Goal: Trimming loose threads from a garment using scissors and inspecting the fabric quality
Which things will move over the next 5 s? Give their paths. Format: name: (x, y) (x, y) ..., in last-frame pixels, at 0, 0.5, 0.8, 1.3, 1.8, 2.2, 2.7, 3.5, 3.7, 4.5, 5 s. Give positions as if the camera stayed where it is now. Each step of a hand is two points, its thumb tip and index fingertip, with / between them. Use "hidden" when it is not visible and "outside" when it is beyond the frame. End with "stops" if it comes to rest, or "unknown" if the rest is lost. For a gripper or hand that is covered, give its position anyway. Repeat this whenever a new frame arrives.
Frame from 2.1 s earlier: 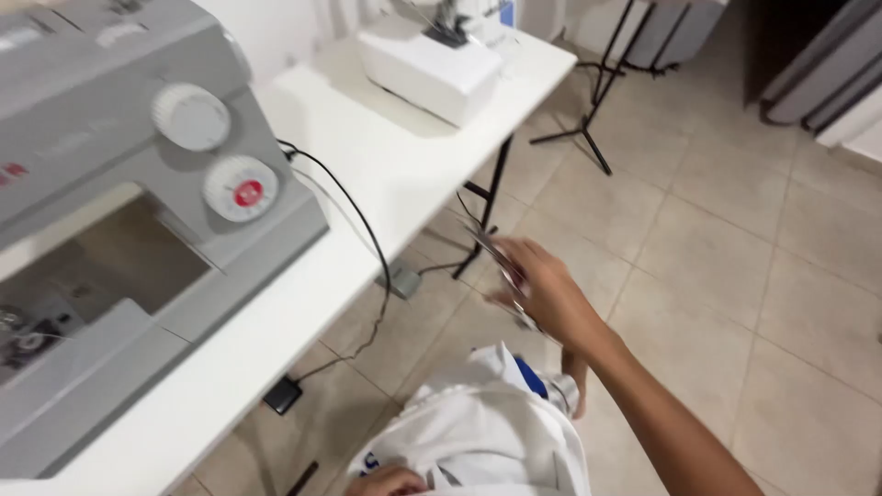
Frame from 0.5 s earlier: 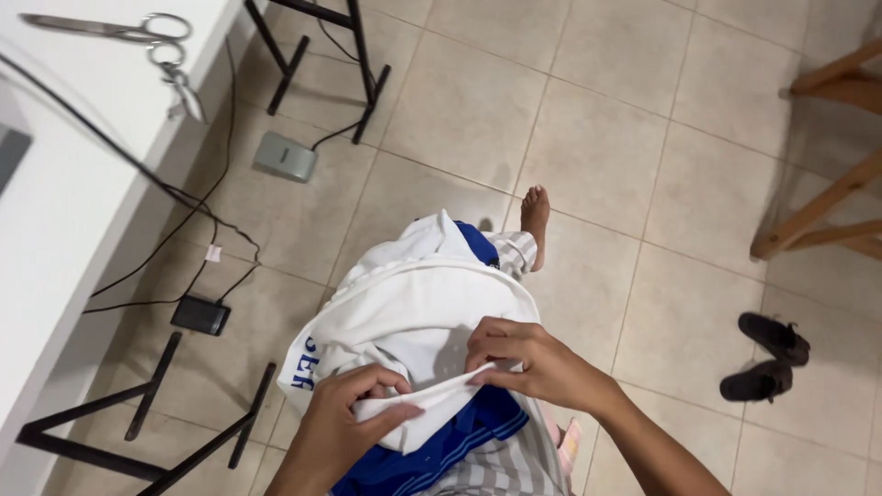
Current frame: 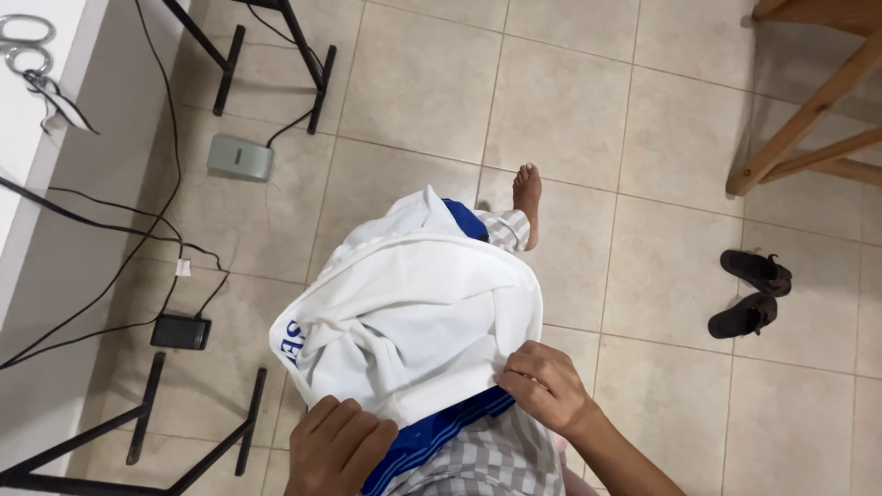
metal scissors: (14, 44) (14, 44) (14, 44) (14, 44) (14, 44) outside (281, 396) (373, 418) (371, 421) (367, 430) (352, 457)
white and blue garment: (413, 338) (406, 341) (403, 343) (377, 341) (318, 347) (301, 380) (278, 372) (288, 382) (290, 382) (286, 401) (284, 402)
left hand: (388, 483)/(390, 434) (381, 387)/(369, 427) (357, 371)/(356, 380) (390, 350)/(377, 343) (323, 391)/(338, 391) (294, 420)/(300, 428) (297, 432)/(297, 431) (300, 434)/(297, 436) (302, 434)/(300, 439) (232, 476)/(228, 481) (287, 495)/outside
right hand: (506, 364)/(503, 374) (490, 337)/(492, 329) (462, 313)/(457, 307) (416, 304)/(414, 292) outside (55, 66)/(38, 42) (312, 400)/(269, 386) (395, 469)/(400, 446) (390, 471)/(396, 450) (386, 493)/(383, 461) outside/(374, 484)

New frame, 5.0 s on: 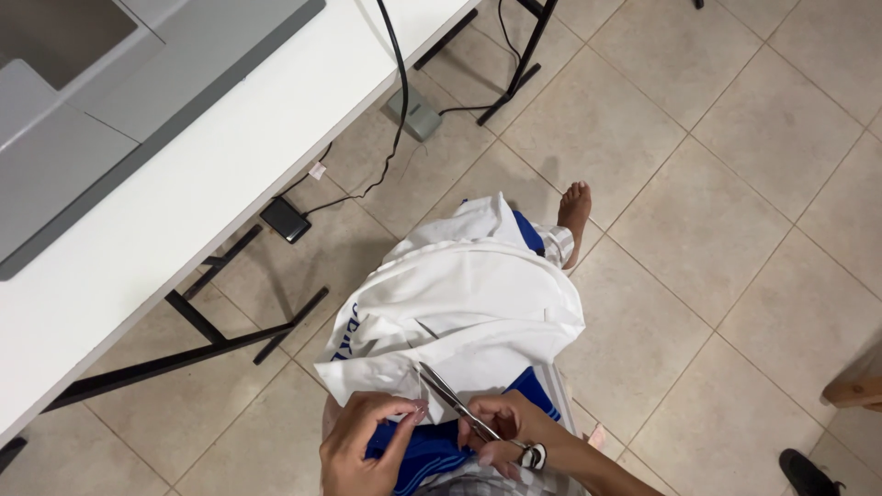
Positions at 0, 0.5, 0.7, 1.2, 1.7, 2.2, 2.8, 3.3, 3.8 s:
metal scissors: (463, 411) (559, 238) outside outside outside outside outside outside hidden
white and blue garment: (455, 331) (447, 343) (458, 334) (440, 339) (409, 339) (425, 342) (440, 348) (433, 336) (430, 347)
left hand: (421, 408)/(419, 407) (369, 355)/(364, 342) (371, 352)/(382, 327) (377, 361)/(391, 378) (399, 389)/(410, 407) (422, 425)/(435, 423) (437, 434)/(435, 430) (445, 442)/(439, 431) (421, 445)/(430, 439)
right hand: (471, 457)/(466, 445) (551, 283)/(540, 247) (543, 24)/outside outside (445, 284)/(443, 283) (446, 446)/(439, 435) (462, 430)/(461, 423) (446, 428)/(444, 425) (454, 450)/(459, 453)

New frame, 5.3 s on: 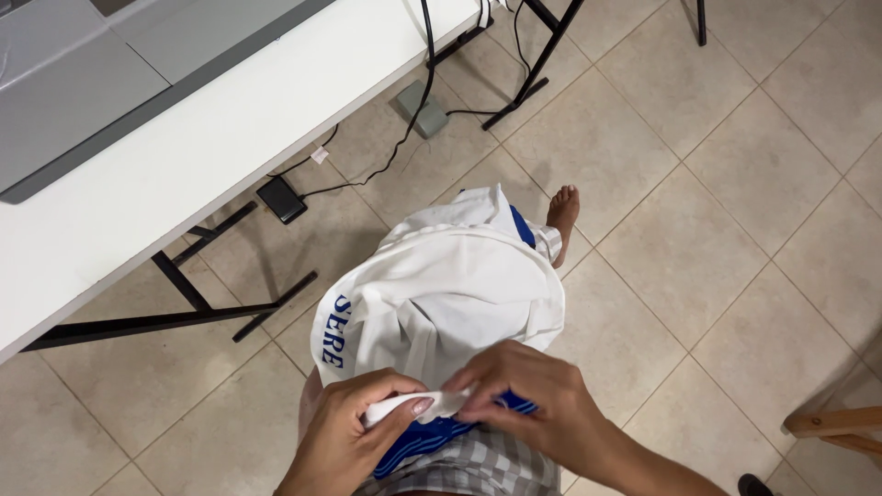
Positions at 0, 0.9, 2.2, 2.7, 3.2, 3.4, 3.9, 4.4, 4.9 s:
metal scissors: hidden hidden outside (416, 237) outside outside (294, 490) (377, 409) (404, 424)
white and blue garment: (441, 314) (460, 312) (404, 314) (344, 343) (337, 377) (325, 374) (317, 358) (317, 358) (330, 353)
left hand: (426, 401)/(428, 407) (469, 383)/(492, 350) (276, 346)/(275, 346) (220, 488)/(207, 492) outside outside outside outside (280, 447)/(260, 434)
right hand: (456, 423)/(463, 414) (545, 425)/(535, 417) outside unknown

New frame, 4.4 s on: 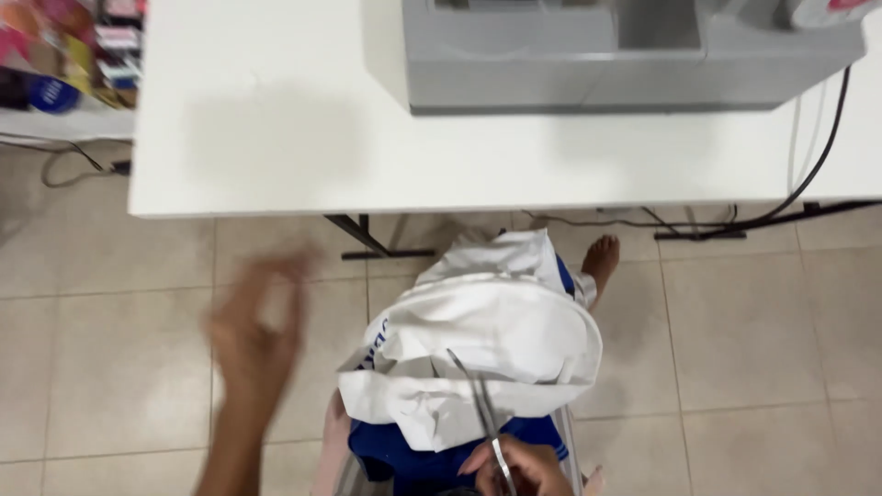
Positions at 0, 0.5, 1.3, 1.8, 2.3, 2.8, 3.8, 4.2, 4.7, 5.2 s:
metal scissors: (493, 441) (503, 469) (470, 493) (494, 489) outside outside (473, 494) (474, 495) (473, 495) (475, 488)
left hand: (299, 275)/(302, 255) (436, 421)/(439, 404) (446, 435)/(451, 420) (451, 437)/(453, 426) (449, 436)/(451, 423) (448, 434)/(452, 424) (442, 430)/(443, 421) (442, 430)/(445, 421) (442, 429)/(445, 420) (444, 432)/(445, 430)
right hand: (475, 484)/(465, 474) (501, 491)/outside outside outside outside outside outside outside outside outside

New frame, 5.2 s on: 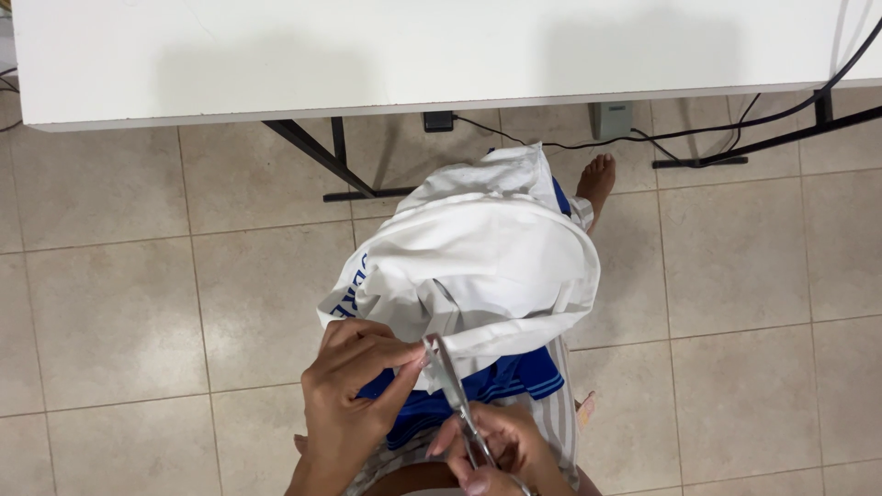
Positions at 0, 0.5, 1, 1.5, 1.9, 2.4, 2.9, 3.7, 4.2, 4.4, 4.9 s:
metal scissors: (462, 409) (458, 415) (457, 414) (465, 406) (501, 403) (469, 420) (470, 419) (477, 411) (475, 416) (469, 416) (466, 418)
right hand: (451, 471)/(435, 450) (456, 480)/(441, 466) (458, 472)/(438, 462) (456, 463)/(436, 446) (489, 449)/(461, 432) (459, 478)/(444, 461) (461, 478)/(445, 462) (479, 466)/(451, 450) (472, 477)/(449, 463) (469, 472)/(444, 460) (461, 478)/(444, 464)

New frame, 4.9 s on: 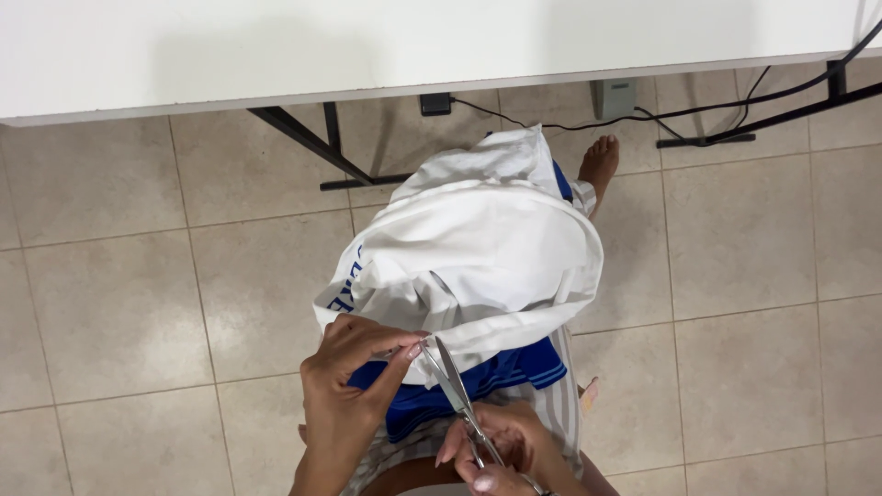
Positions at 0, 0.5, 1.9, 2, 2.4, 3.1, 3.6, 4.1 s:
metal scissors: (464, 411) (466, 409) (467, 408) (469, 410) (484, 385) (467, 412) stops
left hand: (419, 347)/(424, 339) (419, 348)/(422, 339) (418, 348)/(426, 335) (418, 347)/(425, 336) (421, 351)/(417, 320) (419, 350)/(411, 332) (420, 349)/(401, 331) (421, 351)/(411, 336)
right hand: (459, 473)/(443, 456) (465, 467)/(442, 454) (461, 460)/(450, 459) (468, 464)/(446, 455) (469, 439)/(450, 420) (469, 466)/(444, 457) (474, 474)/(453, 464) (470, 461)/(447, 455)

